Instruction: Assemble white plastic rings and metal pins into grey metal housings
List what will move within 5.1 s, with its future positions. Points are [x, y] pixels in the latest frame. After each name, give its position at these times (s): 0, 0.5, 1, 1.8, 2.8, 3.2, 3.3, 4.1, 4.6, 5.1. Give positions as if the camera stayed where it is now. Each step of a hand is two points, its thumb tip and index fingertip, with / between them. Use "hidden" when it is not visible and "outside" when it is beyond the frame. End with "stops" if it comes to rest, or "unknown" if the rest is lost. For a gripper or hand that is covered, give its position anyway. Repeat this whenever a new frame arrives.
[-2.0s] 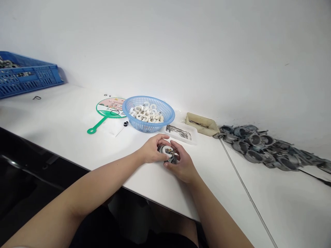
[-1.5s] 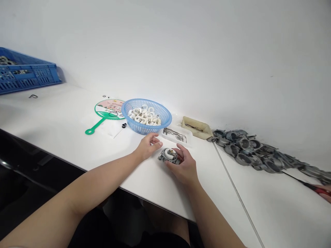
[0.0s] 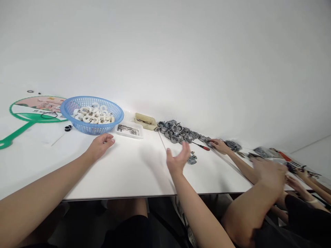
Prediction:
left hand: [115, 140]/[113, 138] [116, 136]/[115, 136] [117, 138]/[116, 135] [118, 141]/[118, 135] [120, 143]/[119, 139] [121, 143]/[119, 138] [121, 143]/[119, 139] [120, 143]/[119, 138] [120, 143]/[119, 138] [116, 144]/[118, 140]
right hand: [170, 148]/[183, 141] [106, 151]/[104, 148] [116, 141]/[114, 139] [115, 144]/[113, 136] [120, 146]/[112, 143] stops

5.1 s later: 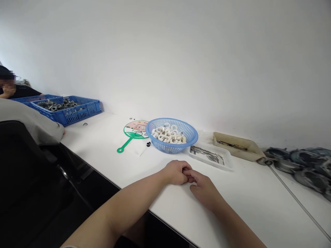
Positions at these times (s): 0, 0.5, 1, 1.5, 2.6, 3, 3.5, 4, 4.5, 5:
left hand: [190, 180]/[192, 175] [187, 177]/[192, 173] [187, 177]/[192, 173] [190, 176]/[192, 171] [188, 179]/[193, 176] [187, 182]/[192, 180] [189, 182]/[193, 186] [190, 183]/[187, 181] [189, 187]/[188, 183] [190, 185]/[186, 186]
right hand: [197, 188]/[182, 176] [197, 188]/[183, 175] [198, 188]/[183, 175] [197, 186]/[185, 175] [198, 190]/[183, 178] outside outside [191, 191]/[184, 181] [189, 189]/[184, 188] [187, 183]/[186, 182]

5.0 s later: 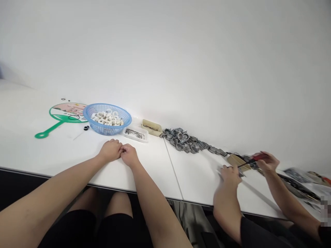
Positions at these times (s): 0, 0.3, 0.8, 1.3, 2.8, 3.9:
left hand: [122, 148]/[119, 150] [121, 149]/[118, 151] [121, 149]/[119, 151] [120, 145]/[118, 147] [118, 138]/[118, 140] [118, 139]/[118, 140]
right hand: [119, 147]/[120, 147] [122, 154]/[117, 152] [123, 155]/[117, 151] [122, 152]/[115, 145] [123, 146]/[120, 141] [123, 146]/[121, 141]

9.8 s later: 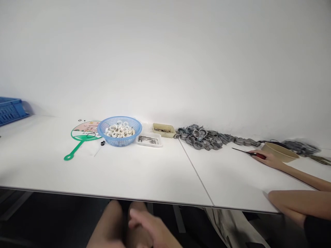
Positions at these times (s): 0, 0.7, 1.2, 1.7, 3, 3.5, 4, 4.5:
right hand: [138, 245]/[134, 212] [138, 157]/[136, 156] [137, 157]/[136, 157] [136, 159]/[136, 160] [138, 162]/[136, 160] [139, 159]/[138, 157] [140, 158]/[138, 156] [140, 157]/[138, 155]

